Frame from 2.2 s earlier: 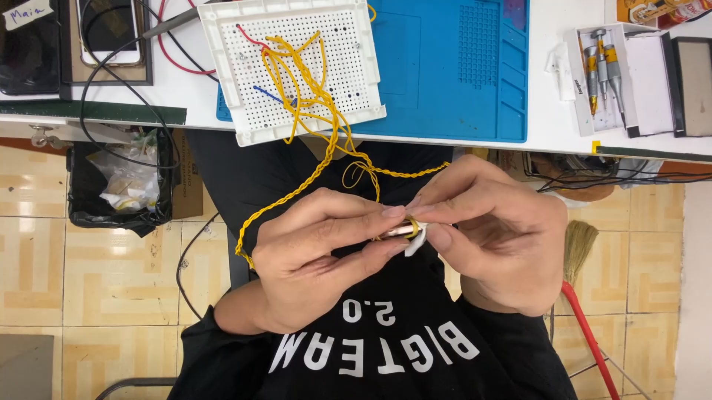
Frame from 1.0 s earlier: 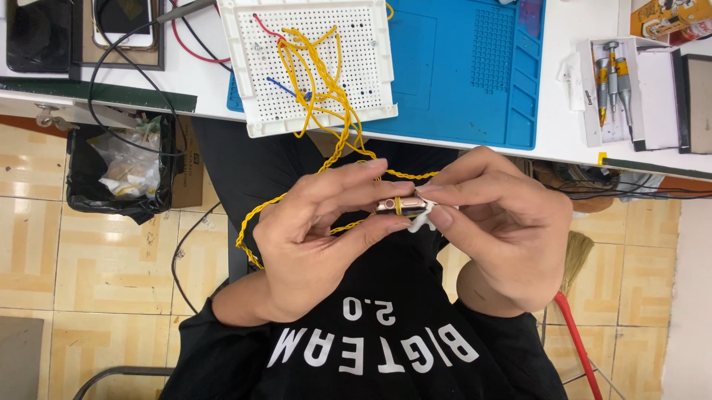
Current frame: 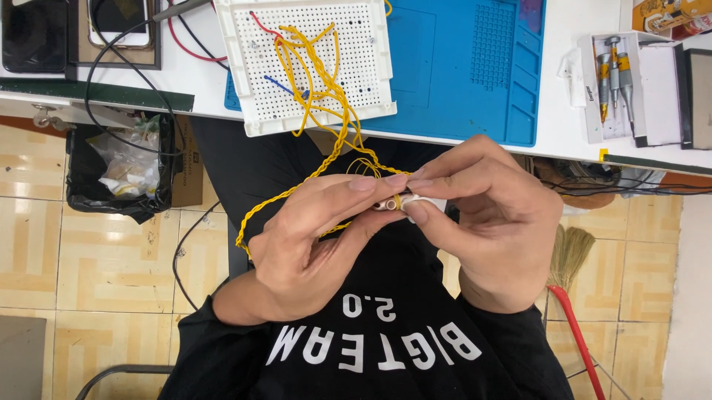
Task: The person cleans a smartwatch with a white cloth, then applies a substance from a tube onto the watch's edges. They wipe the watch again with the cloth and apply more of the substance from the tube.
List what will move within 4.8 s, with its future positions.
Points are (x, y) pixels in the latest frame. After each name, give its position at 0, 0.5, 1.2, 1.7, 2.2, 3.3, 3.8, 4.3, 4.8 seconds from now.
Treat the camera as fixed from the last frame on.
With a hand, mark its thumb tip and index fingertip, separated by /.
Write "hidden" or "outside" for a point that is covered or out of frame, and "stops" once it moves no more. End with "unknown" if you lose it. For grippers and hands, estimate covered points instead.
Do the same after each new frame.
smartwatch: (398, 203) (396, 196) (403, 186) (402, 181) (390, 166) (377, 150) (419, 196) (436, 208) (433, 216)
white cloth: (427, 204) (415, 212) (429, 199) (427, 192) (448, 174) (476, 83) (470, 63) stops
yellow rubber band: hidden (398, 205) (394, 193) (394, 190) (383, 167) (371, 149) (427, 190) (427, 201) (424, 208)
yellow rubber band: (397, 202) (384, 192) (405, 183) (411, 179) (392, 160) (380, 142) (418, 198) (439, 212) (437, 218)
left hand: (394, 215)/(365, 185) (392, 213)/(380, 181) (402, 212)/(396, 165) (395, 202)/(394, 167) (390, 177)/(376, 111) (372, 167)/(369, 121) (423, 220)/(410, 166) (419, 223)/(416, 204) (418, 235)/(412, 209)
right hand: (403, 203)/(424, 191) (417, 201)/(427, 185) (434, 176)/(442, 172) (433, 167)/(440, 168) (438, 165)/(450, 147) (485, 50)/(484, 63) (453, 210)/(432, 164) (439, 240)/(443, 187) (446, 234)/(435, 193)

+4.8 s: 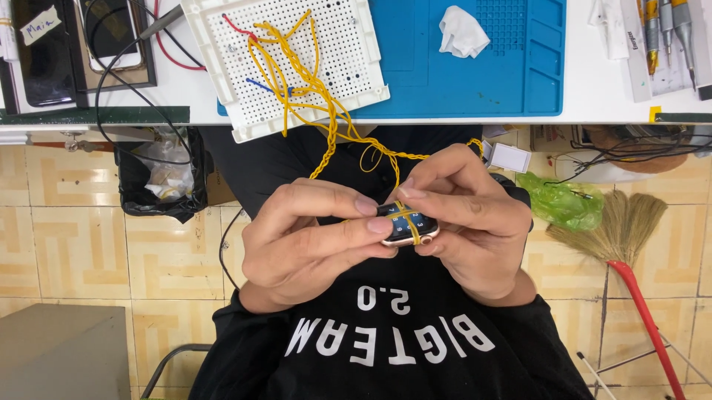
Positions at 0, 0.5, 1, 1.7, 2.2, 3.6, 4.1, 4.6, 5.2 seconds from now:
smartwatch: (407, 223) (400, 216) (411, 229) (409, 230) (387, 226) (402, 220) (401, 222) (394, 231) (397, 223)
yellow rubber band: (397, 216) (395, 209) (403, 227) (400, 229) (380, 219) (397, 229) (395, 229) (396, 242) (396, 233)
yellow rubber band: (412, 226) (403, 220) (415, 232) (412, 232) (386, 230) (411, 220) (410, 222) (389, 231) (391, 223)
left hand: (394, 244)/(377, 221) (386, 240)/(379, 211) (394, 264)/(380, 220) (391, 264)/(377, 219) (404, 257)/(303, 235) (378, 248)/(309, 209) (380, 240)/(339, 202) (378, 225)/(362, 201) (380, 227)/(360, 207)
right hand: (423, 242)/(410, 197) (406, 242)/(413, 207) (420, 250)/(429, 217) (422, 256)/(439, 215) (417, 227)/(398, 218) (424, 237)/(450, 153) (418, 239)/(424, 180) (404, 257)/(395, 206) (407, 252)/(400, 197)

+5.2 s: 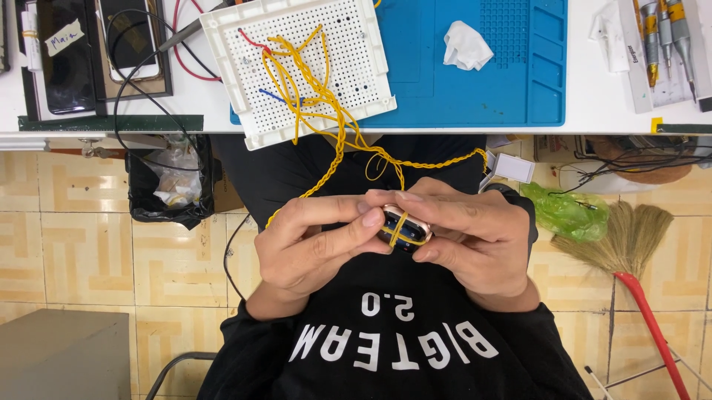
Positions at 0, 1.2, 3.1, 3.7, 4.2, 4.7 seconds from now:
smartwatch: (404, 228) (406, 158) (496, 145) (476, 148) (472, 161) (476, 151)
paper receipt: hidden hidden hidden (197, 133) (330, 159) (333, 160)
yellow rubber band: (403, 238) (400, 160) (489, 146) (468, 150) (468, 163) (471, 150)
yellow rubber band: (398, 228) (405, 157) (497, 143) (477, 146) (471, 158) (475, 147)
left hand: (386, 232)/(368, 212) (405, 178)/(405, 135) unknown
right hand: (414, 256)/(407, 203) (447, 166)/(426, 132) (527, 155)/(502, 122) (501, 162)/(486, 114) (499, 169)/(481, 136) (505, 156)/(483, 126)

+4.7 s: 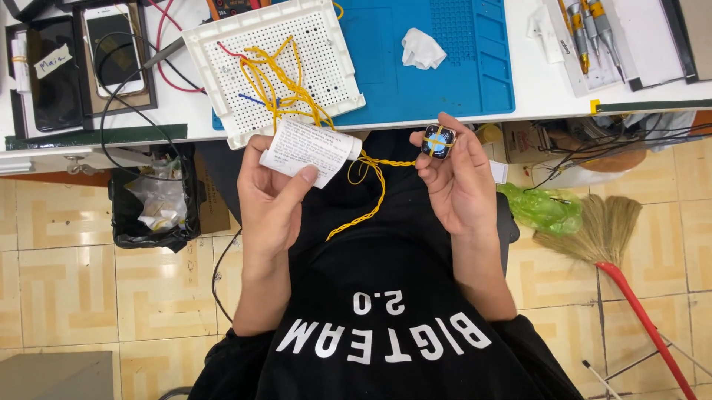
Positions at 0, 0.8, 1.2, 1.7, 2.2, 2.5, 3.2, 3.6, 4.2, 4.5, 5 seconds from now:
smartwatch: (438, 141) (415, 165) (440, 147) (454, 93) (456, 70) (452, 69) (483, 84) (456, 124) (432, 145) (426, 141) (427, 139)
paper receipt: (309, 151) (367, 151) (393, 156) (424, 143) (422, 135) (424, 125) (388, 4) outside stops
yellow rubber band: (434, 141) (413, 170) (437, 152) (448, 97) (448, 74) (445, 74) (477, 84) (452, 122) (427, 145) (420, 140) (415, 136)
yellow rubber band: (437, 138) (420, 163) (444, 146) (455, 91) (456, 68) (452, 67) (485, 82) (457, 121) (428, 140) (423, 137) (429, 136)
left hand: (311, 168)/(285, 150) (359, 182)/(344, 131) (380, 192)/(389, 168) (381, 206)/(397, 183) (379, 207)/(392, 181) (386, 214)/(396, 180) (390, 28)/outside (428, 115)/(415, 116) (421, 147)/(418, 142) (411, 138)/(412, 138) (395, 129)/(394, 133)
right hand: (463, 143)/(442, 120) (430, 159)/(406, 158) (453, 143)/(428, 137) (472, 89)/(446, 83) (473, 65)/(446, 59) (469, 65)/(443, 57) (499, 88)/(479, 70) (469, 137)/(466, 121) (427, 161)/(438, 129) (417, 154)/(430, 121) (429, 147)/(435, 115)

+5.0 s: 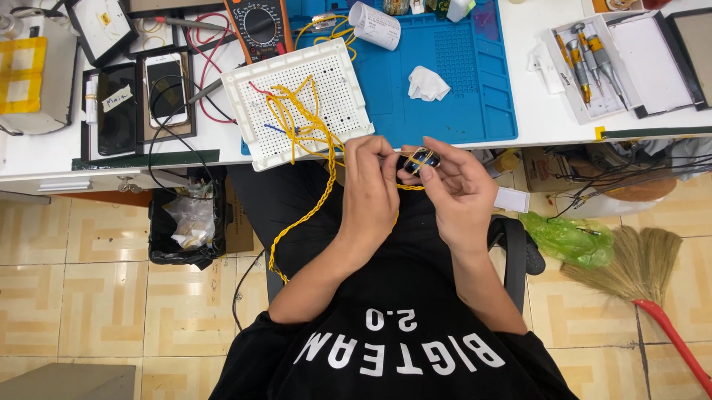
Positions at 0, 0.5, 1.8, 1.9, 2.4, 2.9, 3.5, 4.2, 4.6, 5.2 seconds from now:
smartwatch: (421, 162) (419, 165) (422, 169) (425, 167) (438, 149) (403, 191) (386, 218) (394, 237) stops
yellow rubber band: (408, 159) (381, 152) hidden hidden hidden hidden hidden hidden hidden hidden
yellow rubber band: (423, 160) (418, 165) (416, 179) (417, 179) (315, 260) hidden hidden hidden hidden hidden
left hand: (390, 153)/(389, 157) (378, 150)/(370, 154) (405, 181)/(403, 183) (408, 183)/(404, 186) (307, 255)/(305, 254) (161, 224)/(159, 211) (362, 249)/(358, 247) (368, 246)/(373, 254) (375, 238)/(387, 258) (384, 243)/(380, 266)
right hand: (422, 170)/(428, 141) (421, 170)/(421, 141) (434, 168)/(421, 149) (436, 168)/(424, 148) (453, 154)/(449, 131) (418, 191)/(402, 172) (405, 214)/(391, 202) (417, 231)/(398, 221) (416, 230)/(397, 221) (411, 242)/(407, 220)

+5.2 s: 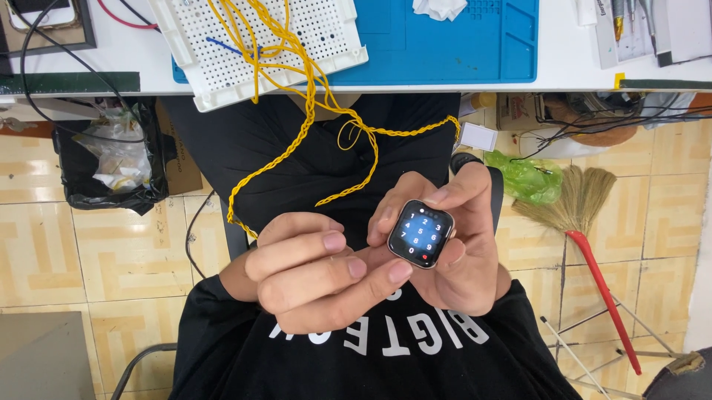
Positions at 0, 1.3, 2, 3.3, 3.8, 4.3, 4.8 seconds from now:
smartwatch: (421, 234) (422, 246) (417, 246) (415, 238) (416, 245) (414, 247) (408, 249)
left hand: (397, 232)/(399, 273) (394, 242)/(389, 276) (383, 235)/(380, 268) (387, 235)/(388, 270) (395, 238)/(396, 273) (370, 244)/(374, 264) (410, 260)/(393, 230)
right hand: (451, 251)/(439, 211) (443, 278)/(450, 227) (424, 280)/(445, 233) (436, 266)/(435, 220) (438, 275)/(431, 231) (445, 262)/(416, 224) (438, 262)/(404, 218)

